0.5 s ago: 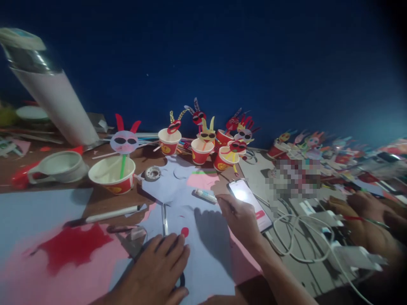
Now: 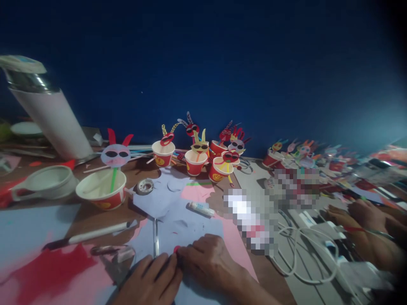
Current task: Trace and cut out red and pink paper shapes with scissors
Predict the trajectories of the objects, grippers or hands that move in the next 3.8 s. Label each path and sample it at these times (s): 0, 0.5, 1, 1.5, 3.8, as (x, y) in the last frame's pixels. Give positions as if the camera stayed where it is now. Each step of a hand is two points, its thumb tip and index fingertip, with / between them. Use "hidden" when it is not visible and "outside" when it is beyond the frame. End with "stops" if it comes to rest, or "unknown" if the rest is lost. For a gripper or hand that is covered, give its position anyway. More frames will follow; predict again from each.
left hand: (170, 293)/(180, 270) outside/(182, 272) (173, 287)/(178, 275) (176, 294)/(179, 275) unknown
right hand: (186, 259)/(183, 257) (189, 260)/(179, 254) (190, 263)/(179, 255) (195, 256)/(183, 253) (124, 256)/(140, 266)

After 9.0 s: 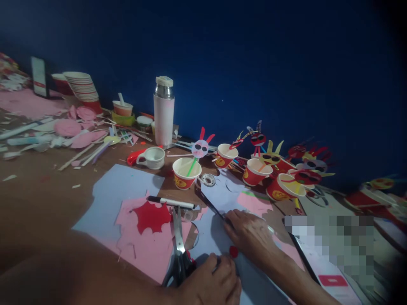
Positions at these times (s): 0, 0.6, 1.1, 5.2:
white marker pen: (175, 203) (170, 203) (165, 200) (245, 222)
black marker cap: (154, 199) (153, 200) (152, 198) (231, 210)
left hand: (230, 291)/(237, 279) (232, 295)/(232, 286) (231, 295)/(233, 289) (234, 285)/(229, 277)
right hand: (226, 221)/(228, 224) (182, 207)/(184, 210) (177, 203)/(174, 205) (235, 222)/(234, 222)

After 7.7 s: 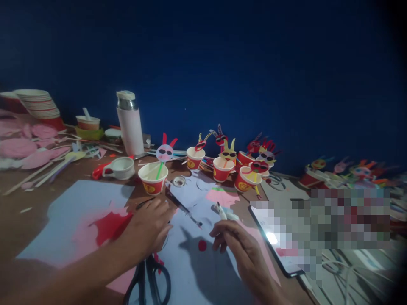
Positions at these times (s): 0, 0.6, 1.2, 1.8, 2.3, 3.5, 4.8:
white marker pen: (223, 215) (252, 237) (238, 246) (233, 253) (227, 252) (233, 254) (240, 254)
black marker cap: (156, 222) (163, 213) stops
left hand: (170, 223)/(179, 212) (195, 270)/(194, 265) (201, 269)/(198, 260) (202, 270)/(198, 257) (200, 272)/(198, 258) (203, 267)/(201, 255) (203, 268)/(203, 251)
right hand: (229, 233)/(218, 230) (241, 233)/(227, 223) (218, 239)/(219, 238) (212, 244)/(216, 248) (214, 246)/(215, 247) (215, 244)/(216, 247) (219, 247)/(221, 246)

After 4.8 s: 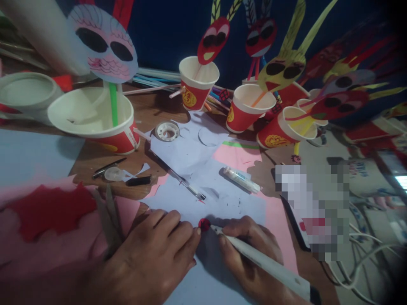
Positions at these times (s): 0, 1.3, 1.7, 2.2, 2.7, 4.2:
white marker pen: (264, 262) (262, 263) (267, 264) (275, 263) (301, 230) (286, 238)
left hand: (198, 256)/(199, 232) (195, 252)/(198, 231) (194, 254)/(200, 233) (195, 253)/(199, 235) (192, 257)/(199, 239) (202, 239)/(200, 230)
right hand: (225, 236)/(229, 241) (224, 234)/(226, 240) (226, 237)/(228, 240) (229, 238)/(235, 242) (271, 206)/(273, 198) (256, 221)/(256, 211)

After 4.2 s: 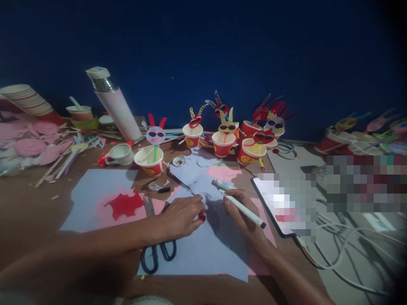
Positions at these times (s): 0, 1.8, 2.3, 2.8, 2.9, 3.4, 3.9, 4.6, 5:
white marker pen: (243, 209) hidden hidden (229, 215) (225, 215) (205, 201) (206, 203) (150, 214) (141, 214)
small red paper circle: (202, 217) hidden hidden (207, 213) (202, 209) (188, 206) (166, 199) hidden hidden
left hand: (202, 220)/(201, 216) (179, 209)/(179, 211) (164, 183)/(171, 184) (177, 198)/(176, 200) (181, 201)/(180, 203) (179, 206)/(181, 209) (160, 194)/(158, 202) (163, 219)/(162, 226) (157, 220)/(158, 226)

